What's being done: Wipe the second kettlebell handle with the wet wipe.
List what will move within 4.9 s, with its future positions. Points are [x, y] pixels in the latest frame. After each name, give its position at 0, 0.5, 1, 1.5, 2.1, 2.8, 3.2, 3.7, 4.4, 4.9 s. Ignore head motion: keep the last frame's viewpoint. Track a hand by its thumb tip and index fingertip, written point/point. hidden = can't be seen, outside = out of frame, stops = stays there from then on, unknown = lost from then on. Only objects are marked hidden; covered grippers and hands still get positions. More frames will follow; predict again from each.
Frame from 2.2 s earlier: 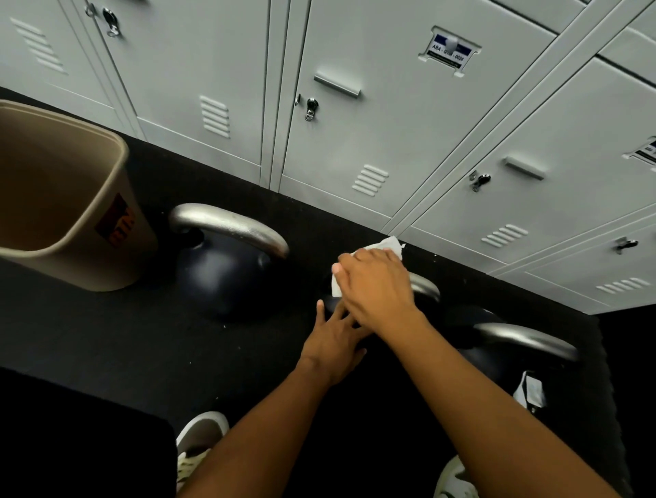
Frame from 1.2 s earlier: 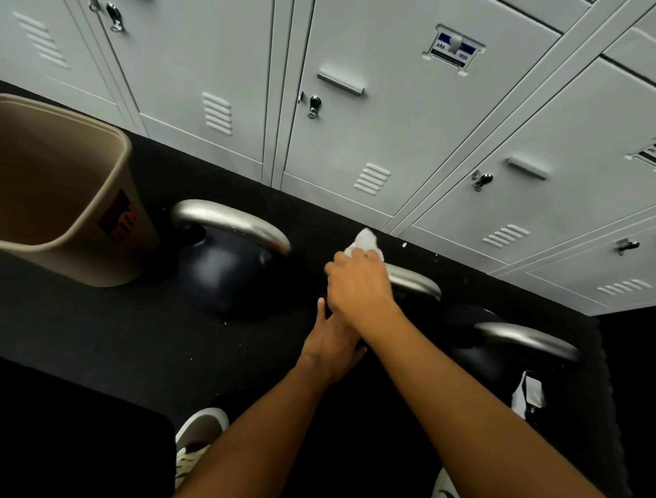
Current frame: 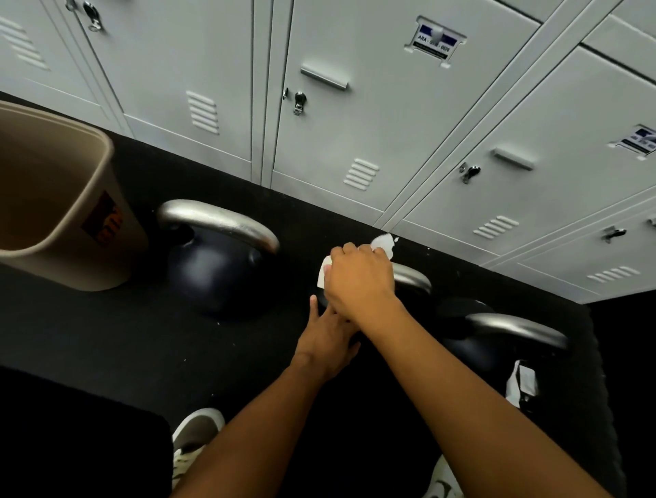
white wet wipe: [375, 246] [358, 242] [409, 276] [418, 314] [420, 296] [408, 298] [411, 294] [399, 293] stops
left hand: [361, 337]/[370, 304] [362, 335]/[369, 300] [359, 340]/[385, 303] stops
right hand: [333, 269]/[339, 252] [324, 278]/[330, 262] [420, 265]/[405, 264] [441, 310]/[418, 299] [441, 294]/[419, 285] [419, 290]/[394, 304] [413, 309]/[401, 283] [406, 312]/[399, 289] [398, 314]/[388, 282] [406, 318]/[396, 289]

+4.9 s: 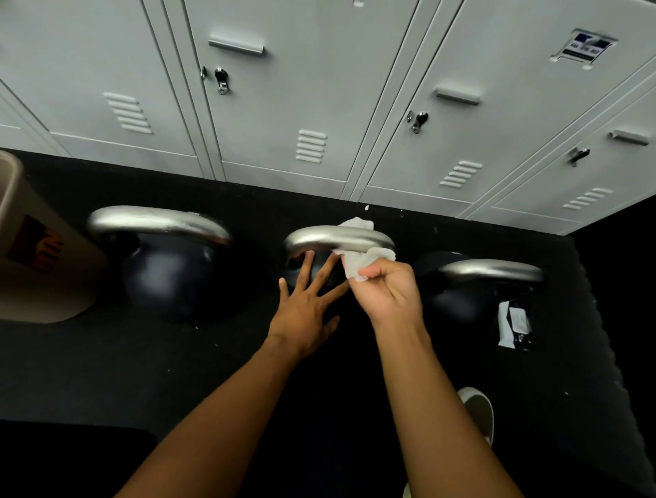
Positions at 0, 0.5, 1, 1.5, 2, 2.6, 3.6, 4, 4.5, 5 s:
white wet wipe: [363, 258] [373, 264] [357, 264] [349, 255] [357, 262] [367, 270] [357, 261] [357, 261] [323, 263] [318, 273]
left hand: [337, 316]/[352, 274] [337, 317]/[353, 272] [338, 315]/[347, 278] [338, 315]/[346, 274] [337, 316]/[342, 275] [328, 318]/[347, 282] [322, 324]/[340, 287] [323, 321]/[341, 287] [323, 323]/[335, 293] [324, 321]/[332, 288]
right hand: [368, 283]/[360, 256] [371, 285]/[363, 254] [352, 279]/[353, 250] [341, 277]/[339, 246] unknown

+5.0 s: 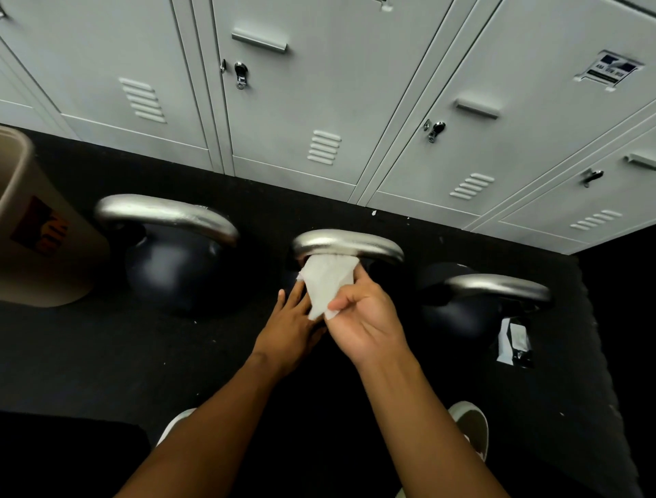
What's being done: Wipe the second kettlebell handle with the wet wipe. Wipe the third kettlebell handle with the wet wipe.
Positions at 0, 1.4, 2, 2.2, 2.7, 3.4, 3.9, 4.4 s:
white wet wipe: [326, 277] [329, 267] [308, 271] [319, 267] [314, 266] [344, 267] [392, 282] [339, 216]
left hand: [326, 325]/[336, 292] [318, 317]/[325, 291] [322, 324]/[335, 293] [325, 324]/[336, 294] [322, 326]/[335, 299] [322, 326]/[345, 293] [317, 329]/[343, 290] [321, 222]/[323, 192]
right hand: [332, 308]/[333, 248] [318, 298]/[325, 242] [312, 292]/[304, 249] [314, 293]/[310, 247] [311, 285]/[307, 249] [346, 296]/[344, 255] [399, 304]/[405, 293] [341, 238]/[331, 214]

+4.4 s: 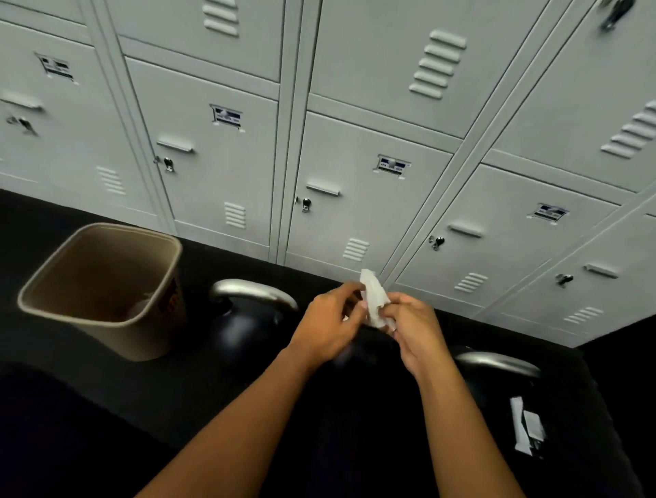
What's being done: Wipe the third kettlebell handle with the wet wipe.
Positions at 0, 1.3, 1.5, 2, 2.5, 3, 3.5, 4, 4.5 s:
white wet wipe: [375, 298] [287, 293] [289, 309] [291, 305] [288, 296] [286, 303] [276, 297] [280, 300] [282, 297]
left hand: [366, 300]/[366, 282] [263, 356]/[268, 304] stops
right hand: [376, 312]/[370, 296] [293, 288]/[289, 280] [291, 304]/[290, 289] [291, 297]/[290, 284] [292, 290]/[289, 280] [281, 307]/[292, 287] [273, 306]/[283, 282] [281, 302]/[284, 284] [282, 295]/[290, 279]

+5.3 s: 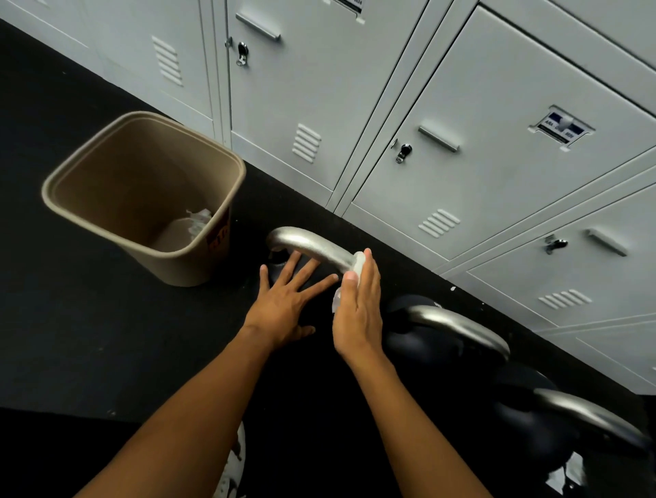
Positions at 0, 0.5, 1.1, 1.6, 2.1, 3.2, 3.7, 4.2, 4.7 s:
white wet wipe: [355, 268] [358, 261] [342, 253] [338, 267] [339, 263] [332, 243] [329, 247] [330, 255] [321, 251]
left hand: [315, 326]/[332, 270] [315, 326]/[331, 269] [317, 325]/[329, 271] [319, 319]/[325, 267] [316, 326]/[330, 271] [319, 325]/[325, 265] [320, 324]/[322, 266] [322, 315]/[318, 263] [319, 321]/[322, 265]
right hand: [353, 269]/[366, 248] [356, 261]/[368, 244] [337, 262]/[350, 235] [321, 278]/[341, 240] [342, 274]/[354, 240] [326, 245]/[339, 218] [317, 253]/[327, 218] [302, 265]/[310, 224] [316, 258]/[321, 221]

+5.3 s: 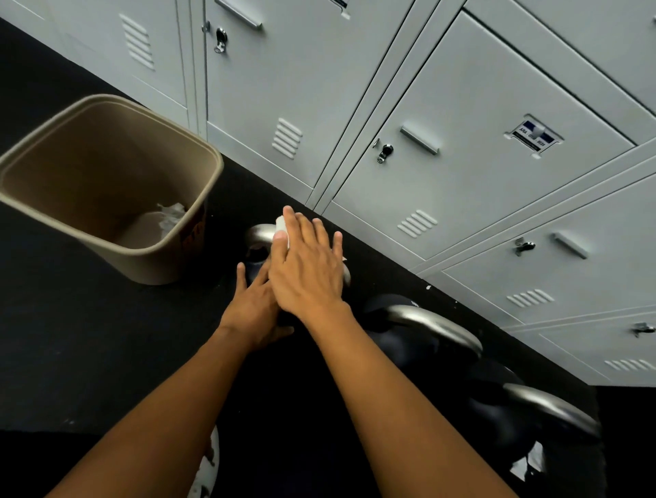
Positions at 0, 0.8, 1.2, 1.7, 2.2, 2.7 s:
white wet wipe: [284, 228] [278, 226] [267, 226] [252, 226] [268, 233] [290, 246]
left hand: [299, 322]/[295, 256] [297, 320]/[294, 259] [296, 320]/[298, 263] [293, 321]/[299, 270] [292, 314]/[292, 281] [297, 306]/[287, 254]
right hand: [280, 237]/[287, 205] [275, 236]/[281, 207] [267, 234]/[271, 207] [252, 229]/[256, 212] [236, 238]/[245, 231] [265, 267]/[264, 225]

